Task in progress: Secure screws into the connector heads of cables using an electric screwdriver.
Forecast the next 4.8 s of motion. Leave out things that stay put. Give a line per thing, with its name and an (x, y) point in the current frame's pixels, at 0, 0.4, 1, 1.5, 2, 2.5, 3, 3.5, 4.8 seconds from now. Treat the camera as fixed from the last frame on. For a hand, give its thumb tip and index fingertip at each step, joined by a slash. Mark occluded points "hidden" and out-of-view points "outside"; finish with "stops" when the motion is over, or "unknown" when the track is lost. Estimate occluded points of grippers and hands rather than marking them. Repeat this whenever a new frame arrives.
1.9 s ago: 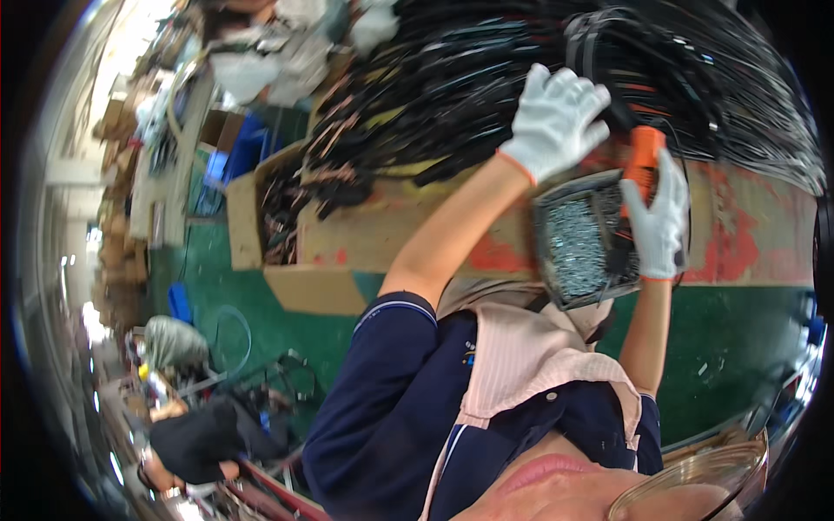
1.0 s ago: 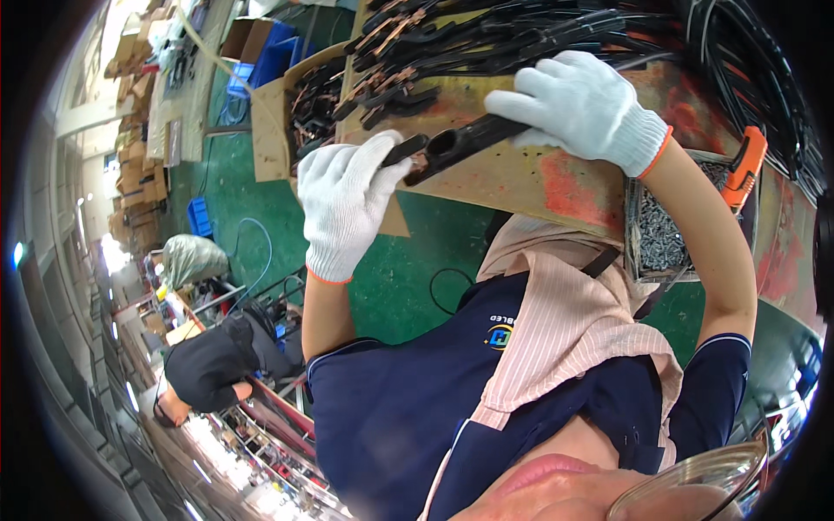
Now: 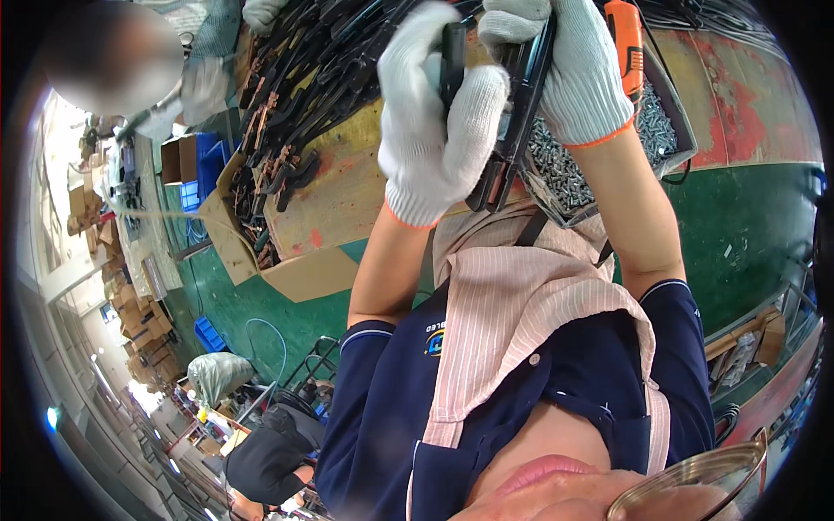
orange and black electric screwdriver: (625, 55) (625, 55) (626, 89) (712, 103) (700, 94) (715, 117) (692, 115) (688, 126) (764, 175)
black connector head with cable: (515, 111) (496, 72) (463, 56) (457, 59) (461, 60) (487, 69) (495, 70) (510, 69) (464, 58)
left hand: (474, 59)/(455, 23) (525, 100)/(482, 33) (517, 87)/(515, 91) (521, 92)/(496, 77) (526, 93)/(497, 76) (474, 79)/(527, 74) (470, 79)/(532, 78) (475, 81)/(559, 113) (536, 94)/(515, 68)
right hand: outside outside (620, 74)/(652, 47) (730, 97)/(736, 92) (682, 65)/(693, 66) (753, 93)/(745, 85) (726, 90)/(723, 80) (693, 105)/(732, 65) (764, 151)/(769, 150)

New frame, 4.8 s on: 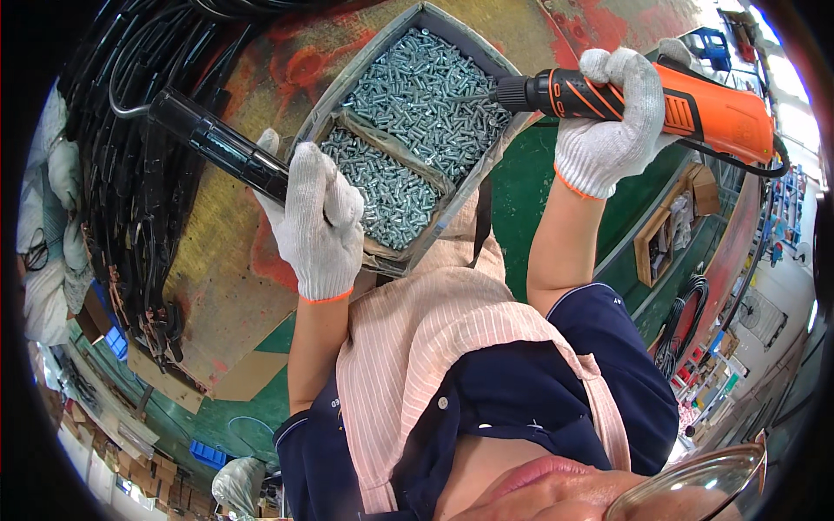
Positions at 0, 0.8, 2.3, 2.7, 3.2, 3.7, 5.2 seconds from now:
orange and black electric screwdriver: (645, 104) (632, 70) (569, 89) (583, 101) (653, 118) (431, 21) (120, 397)
black connector head with cable: (228, 147) (239, 136) (272, 115) (255, 120) hidden hidden hidden
black connector head with cable: hidden hidden (195, 159) (195, 159) hidden hidden (175, 321)
left hand: (303, 157)/(276, 132) (340, 146)/(288, 133) (347, 133)/(312, 127) (340, 139)/(304, 132) unknown
right hand: (638, 73)/(644, 67) (680, 45)/(680, 37) unknown

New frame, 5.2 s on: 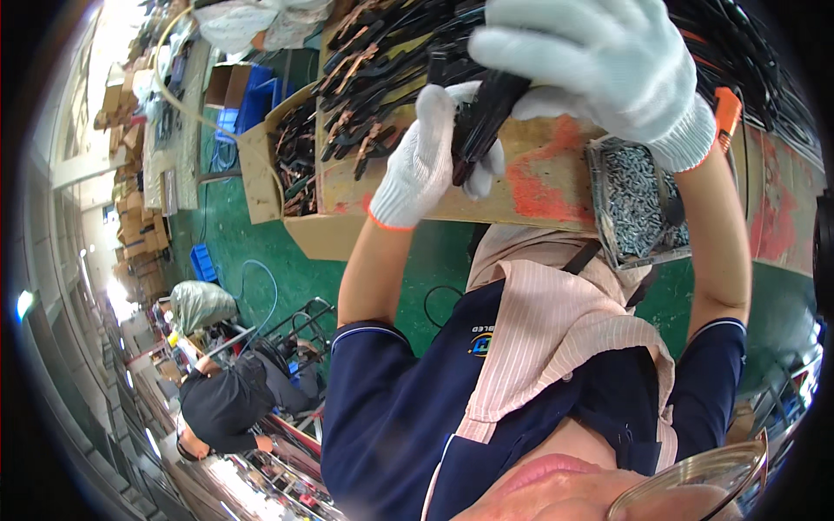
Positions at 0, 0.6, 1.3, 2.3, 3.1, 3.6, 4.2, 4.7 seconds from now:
orange and black electric screwdriver: (723, 124) (716, 148) (712, 159) (771, 212) (767, 244) (771, 256) (762, 229) (751, 215)
black connector head with cable: (485, 117) (654, 160) (557, 64) (626, 132) (584, 81) (597, 92) (597, 102) (598, 104)
left hand: (448, 91)/(504, 94) (660, 120)/(668, 63) (603, 99)/(593, 80) (655, 201)/(630, 151) (640, 137)/(609, 103) (597, 101)/(629, 143) (577, 97)/(631, 138) (576, 97)/(620, 126)
right hand: (489, 75)/(534, 36) (763, 75)/(755, 86) (709, 155)/(728, 159) unknown

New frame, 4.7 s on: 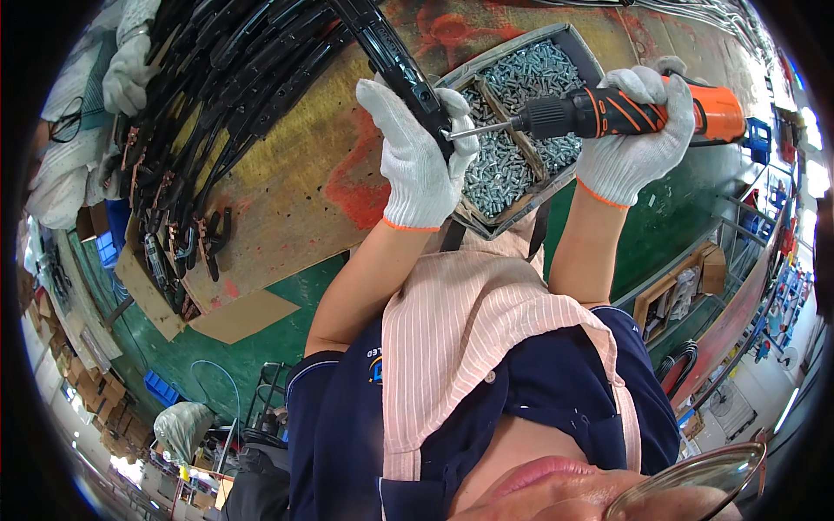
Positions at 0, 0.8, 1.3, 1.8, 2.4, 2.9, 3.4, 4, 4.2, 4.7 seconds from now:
orange and black electric screwdriver: (639, 112) (667, 147) (740, 169) (722, 181) (722, 171) (659, 92) (678, 118) (669, 81) (679, 67) (729, 81)
black connector head with cable: (397, 72) (411, 63) (397, 41) (390, 39) (386, 43) (398, 43) (416, 44) (424, 47) (429, 38) (409, 46)
left hand: (359, 85)/(430, 85) (383, 83)/(444, 94) (471, 90)/(432, 65) (465, 90)/(413, 59) (474, 97)/(409, 61) (480, 92)/(436, 72) (487, 92)/(429, 71) (491, 96)/(446, 77) (493, 93)/(445, 70) (469, 96)/(432, 65)
right hand: (683, 90)/(677, 75) (664, 141)/(718, 72) (760, 156)/(751, 158) (726, 160)/(729, 157) (759, 169)/(757, 162) (711, 76)/(708, 65) (708, 102)/(698, 112) (628, 11)/outside (690, 22)/outside (766, 162)/outside

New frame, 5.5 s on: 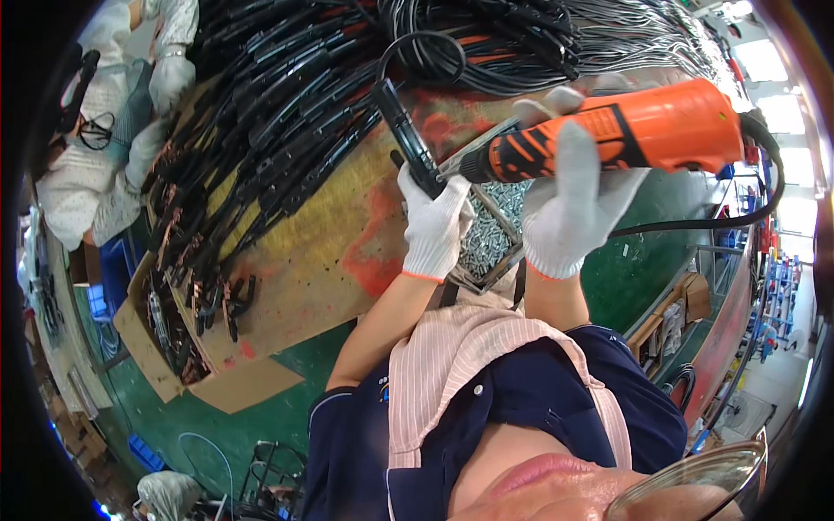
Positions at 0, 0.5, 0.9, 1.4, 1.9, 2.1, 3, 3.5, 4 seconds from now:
orange and black electric screwdriver: (599, 134) (594, 152) (602, 136) (588, 157) (607, 163) (653, 195) (595, 169) (518, 147) (516, 138)
black connector head with cable: (408, 137) (417, 141) (413, 142) (423, 143) (419, 141) (379, 144) outside hidden hidden
black connector head with cable: (326, 163) (326, 163) (326, 163) (326, 163) (326, 163) (326, 163) (326, 163) (326, 163) (310, 197)
left hand: (468, 178)/(426, 160) (470, 180)/(432, 165) (472, 178)/(430, 163) (473, 184)/(435, 169) (469, 187)/(432, 167) (442, 187)/(409, 167) (450, 46)/(445, 9) (298, 281)/(285, 271) (248, 337)/(237, 330)
right hand: (567, 129)/(639, 93) (559, 112)/(607, 84) (735, 186)/(663, 65) (557, 125)/(598, 73) (540, 125)/(572, 76) (658, 186)/(704, 150) (603, 155)/(609, 127) (500, 126)/(513, 85) (352, 170)/(333, 149)

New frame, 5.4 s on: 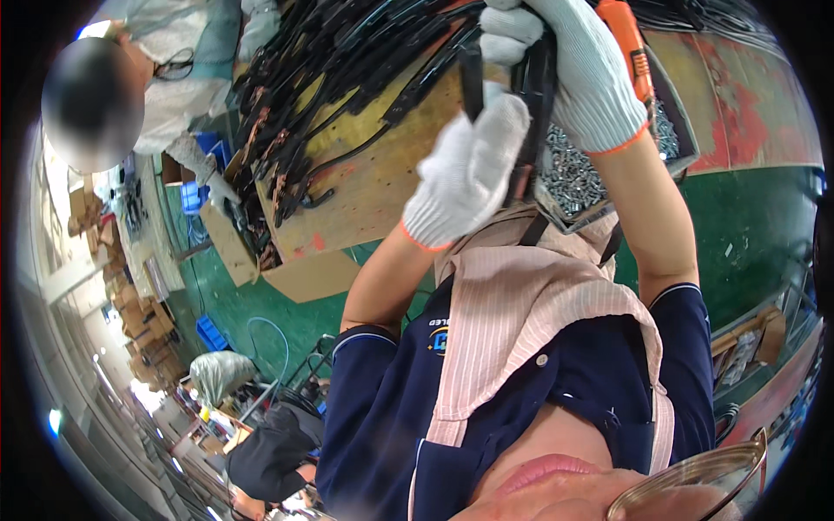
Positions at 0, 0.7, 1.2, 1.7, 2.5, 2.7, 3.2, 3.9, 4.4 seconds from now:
orange and black electric screwdriver: (629, 59) (629, 59) (643, 82) (710, 124) (729, 190) (722, 184) (731, 161) (722, 152) (712, 163)
black connector head with cable: (528, 111) (525, 105) (409, 59) (464, 62) (496, 64) (497, 68) (518, 84) (518, 82) (522, 75)
left hand: (487, 94)/(518, 100) (517, 90)/(512, 63) (449, 68)/(446, 57) (507, 82)/(503, 82) (548, 82)/(547, 93) (548, 81)/(545, 92) (488, 78)/(561, 116) (471, 77)/(536, 83) (483, 76)/(547, 103)
right hand: outside outside (618, 80)/(655, 31) (751, 120)/(736, 71) (740, 188)/(731, 179) (723, 174)/(722, 168) (763, 141)/(760, 131) (754, 127)/(751, 119) (694, 128)/(741, 83)

